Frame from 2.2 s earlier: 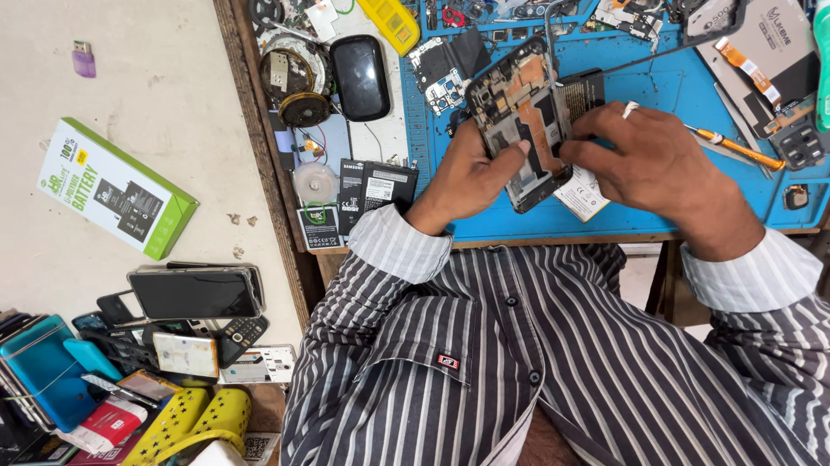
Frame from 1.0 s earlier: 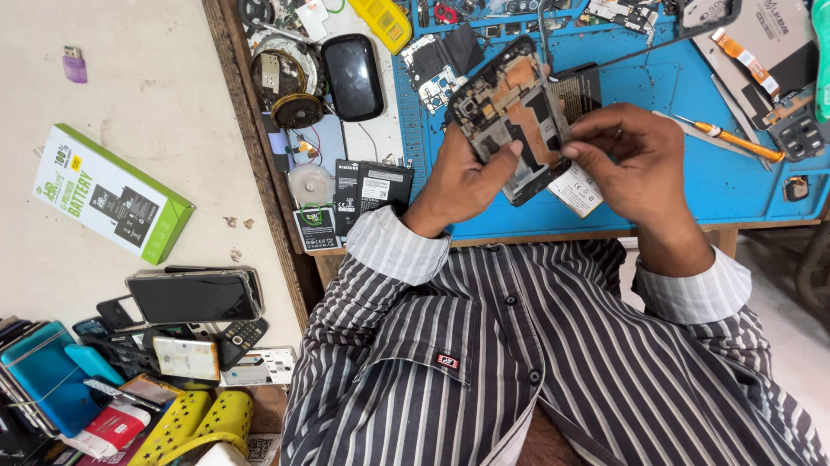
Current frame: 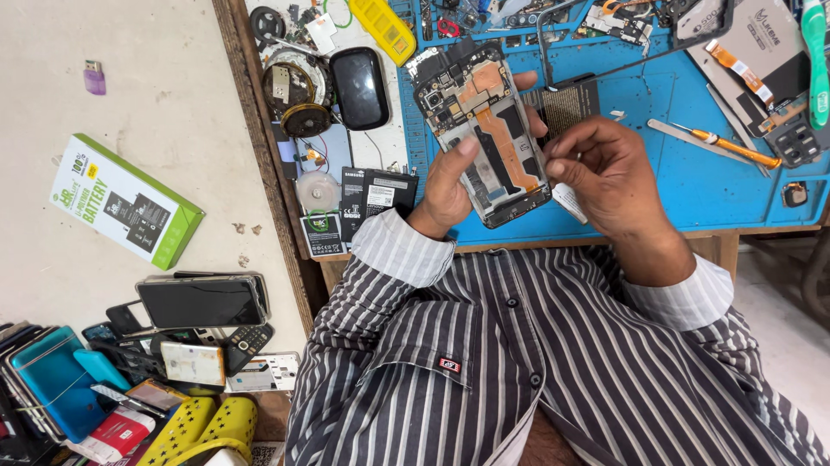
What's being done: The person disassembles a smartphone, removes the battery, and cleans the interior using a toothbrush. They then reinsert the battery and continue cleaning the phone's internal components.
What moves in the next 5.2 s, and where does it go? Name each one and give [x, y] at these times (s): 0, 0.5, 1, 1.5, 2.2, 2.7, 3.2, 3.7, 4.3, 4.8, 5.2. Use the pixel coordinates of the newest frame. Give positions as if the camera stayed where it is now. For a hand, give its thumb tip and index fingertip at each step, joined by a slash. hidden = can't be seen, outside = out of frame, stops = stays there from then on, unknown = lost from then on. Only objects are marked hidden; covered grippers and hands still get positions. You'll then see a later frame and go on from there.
opened smartphone chassis: [488, 136] [478, 121] [476, 124] [504, 124] [510, 130] stops
white Vivo phone battery: [571, 201] [582, 174] [615, 164] [532, 160] [511, 167] [509, 163] stops
left hand: [472, 138]/[518, 83] [444, 154]/[504, 69] [416, 151]/[491, 65] [437, 148]/[516, 91] [521, 163]/[533, 79] [533, 142]/[533, 85] [530, 133]/[537, 88] [530, 139]/[532, 77] [528, 141]/[534, 81] [525, 128]/[536, 91] [528, 132]/[540, 105]
right hand: [553, 164]/[561, 151] [565, 204]/[614, 141] [628, 146]/[632, 151] [553, 147]/[555, 135] [534, 146]/[542, 129] [541, 133]/[546, 123] [545, 134]/[541, 119] [551, 135]/[530, 104] [547, 136]/[523, 100] [549, 131]/[523, 102] [552, 130]/[527, 97]

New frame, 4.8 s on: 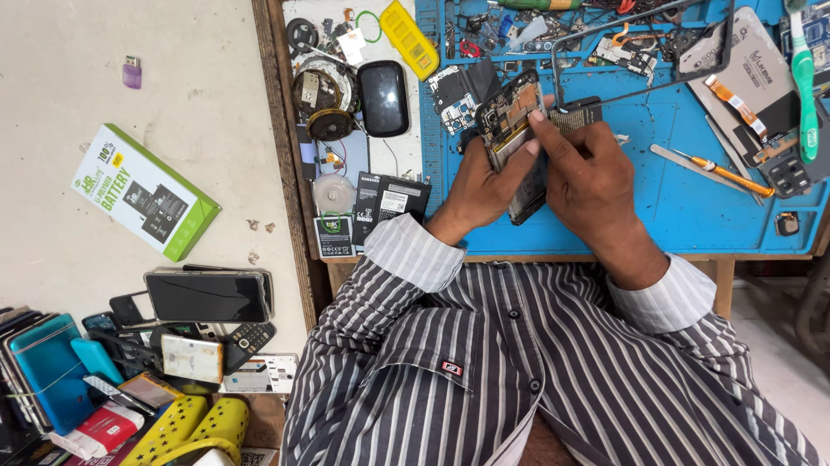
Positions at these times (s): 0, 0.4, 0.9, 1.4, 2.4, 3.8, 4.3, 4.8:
opened smartphone chassis: [517, 144] [518, 145] [519, 145] [519, 146] [495, 139] [539, 118] [540, 123] [547, 115]
white Vivo phone battery: [521, 163] [522, 164] [523, 164] [524, 164] [510, 160] [542, 141] [543, 144] [551, 134]
left hand: [534, 142]/[546, 108] [536, 146]/[548, 122] [536, 146]/[544, 104] [540, 149]/[548, 107] [522, 145]/[521, 87] [509, 147]/[516, 124] [515, 148]/[522, 124] [529, 147]/[529, 118]
right hand: [556, 147]/[534, 117] [559, 146]/[537, 113] [559, 145]/[537, 113] [556, 146]/[529, 110] [541, 188]/[539, 147] [558, 183]/[573, 152] [558, 190]/[553, 160] [576, 163]/[553, 151]

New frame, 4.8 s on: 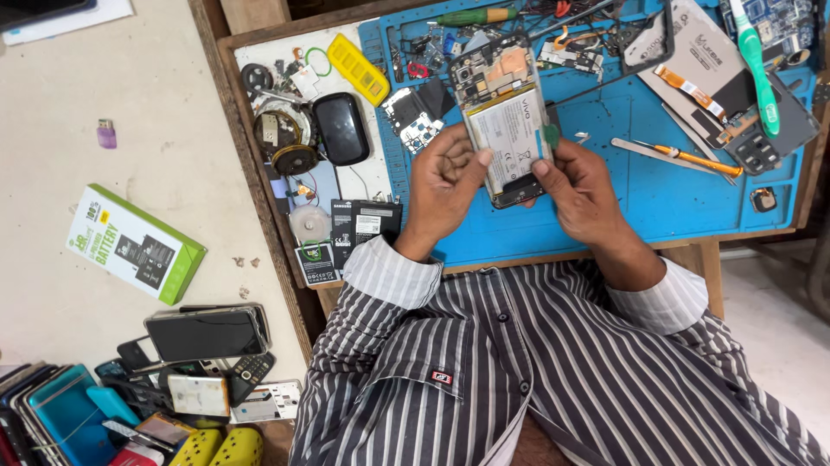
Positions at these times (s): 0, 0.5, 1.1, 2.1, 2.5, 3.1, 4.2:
opened smartphone chassis: [504, 120] [505, 117] [504, 115] [422, 136] [423, 139] [436, 154] [435, 146]
left hand: [491, 154]/[488, 126] [513, 178]/[488, 119] [509, 176]/[471, 101] [369, 132]/[444, 111] [375, 134]/[447, 118] [383, 147]/[461, 133] [385, 139]/[459, 117]
right hand: [539, 163]/[517, 154] [540, 174]/[516, 143] [538, 168]/[519, 144] [562, 166]/[570, 144] [566, 168]/[571, 149] [564, 165]/[561, 155] [564, 162]/[563, 149]

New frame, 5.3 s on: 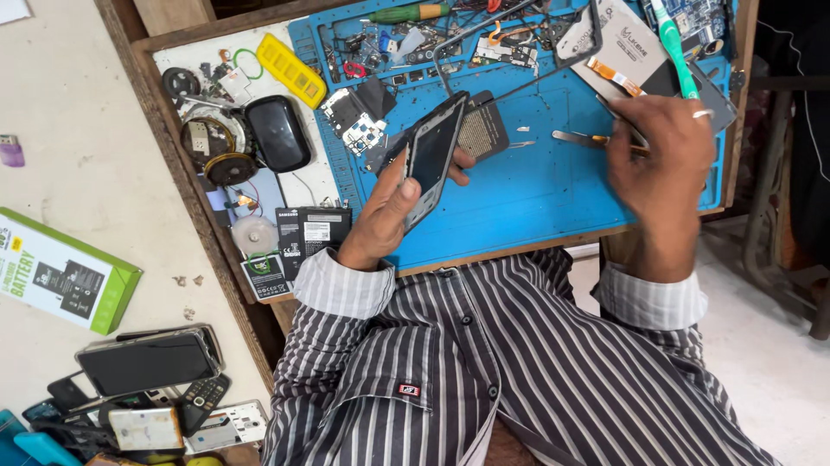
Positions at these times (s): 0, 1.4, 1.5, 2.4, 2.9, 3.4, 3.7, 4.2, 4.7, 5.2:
opened smartphone chassis: [431, 160] [422, 156] [421, 156] [413, 152] [417, 154] [417, 155] [416, 155] [418, 153] [414, 161] [282, 183]
hollow dark phone rim frame: [519, 49] [519, 49] [519, 49] [534, 40] [534, 42] [533, 41] [529, 37] stops
left hand: [410, 180]/[458, 142] [400, 166]/[447, 129] [399, 165]/[445, 127] [365, 151]/[443, 128] [377, 156]/[448, 131] [381, 159]/[448, 133] [381, 158]/[446, 131] [383, 157]/[448, 132] [413, 187]/[444, 140] [290, 215]/[296, 122]
right hand: [625, 128]/[616, 113] [550, 150]/[558, 142] [567, 143]/[573, 138] [575, 107]/[565, 83] [569, 105]/[562, 88] [557, 112]/[546, 88] [560, 116]/[550, 103] [556, 107]/[548, 88] [584, 100]/[579, 82] [506, 139]/[487, 108]

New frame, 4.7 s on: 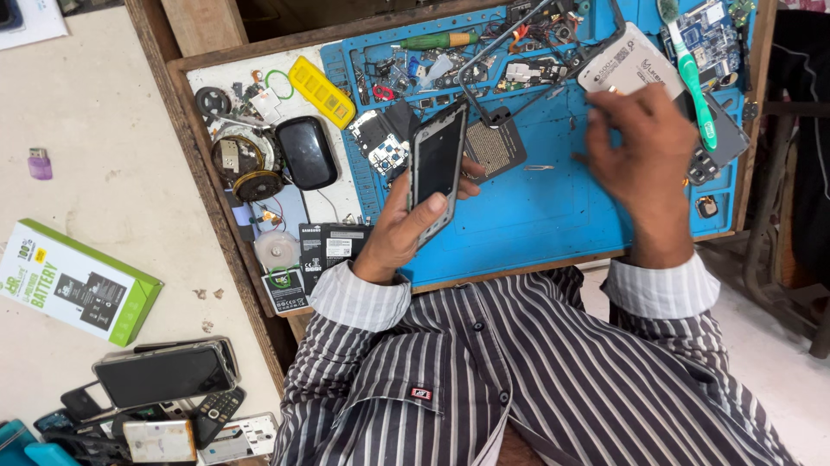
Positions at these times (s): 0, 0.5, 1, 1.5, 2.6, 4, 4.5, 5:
opened smartphone chassis: [437, 172] [314, 189] [292, 225] [296, 246] [329, 225] [329, 219] [335, 218] [338, 218]
hollow dark phone rim frame: [542, 56] [544, 59] [522, 78] [338, 142] [356, 135] stops
black glass shield card: [484, 148] [484, 148] [484, 148] [484, 148] [444, 165] [453, 159] [462, 164] [462, 164]
left hand: [437, 196]/[466, 153] [323, 219]/[329, 132] [293, 263]/[305, 167] [291, 294]/[310, 194] [318, 272]/[352, 176] [315, 264]/[347, 173] [320, 262]/[352, 172] [324, 262]/[355, 172]
right hand: [599, 120]/[595, 103] [525, 154]/[507, 125] [521, 134]/[502, 140] [382, 185]/[364, 176] [457, 165]/[466, 134] [493, 162]/[493, 153] [663, 77]/[652, 58] [564, 73]/[566, 58]

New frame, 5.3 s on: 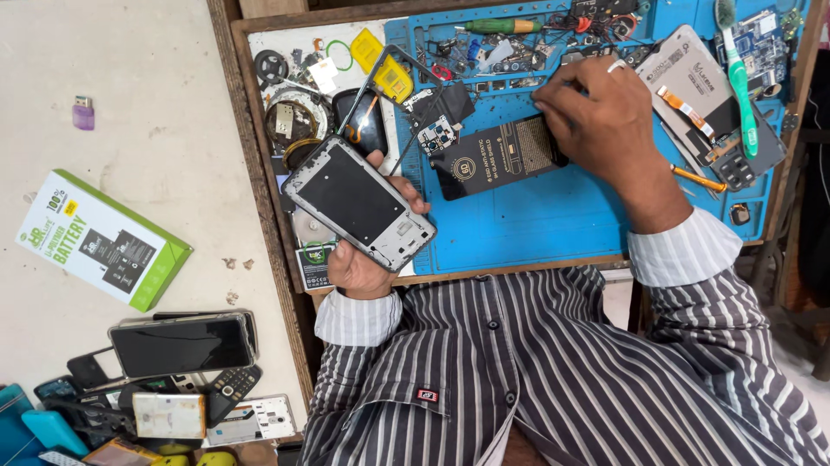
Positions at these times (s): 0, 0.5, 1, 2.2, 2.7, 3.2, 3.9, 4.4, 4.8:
opened smartphone chassis: [359, 203] [357, 203] [356, 201] [349, 203] [362, 197] [360, 205] [473, 215] [476, 245] [458, 225]
black glass shield card: [499, 157] [499, 157] [499, 157] [499, 157] [499, 157] [499, 157] [499, 157] [512, 158] [494, 185]
green and white toothbrush: [737, 76] [737, 76] [737, 76] [737, 76] [737, 76] [726, 76] [656, 124] [622, 133] [574, 140]
left hand: [344, 244]/[378, 157] [343, 243]/[377, 153] [345, 239]/[376, 151] [338, 241]/[371, 155] [348, 234]/[384, 152] [349, 242]/[385, 164] [487, 257]/[479, 171] [483, 290]/[489, 208] [477, 273]/[469, 187]
right hand: [539, 99]/[542, 101] [532, 97]/[542, 95] [441, 156]/[449, 148] [494, 105]/[502, 105] [445, 153]/[438, 143] [710, 95]/[738, 77] [669, 144]/[683, 134] [642, 157]/[638, 136] [595, 150]/[585, 143]

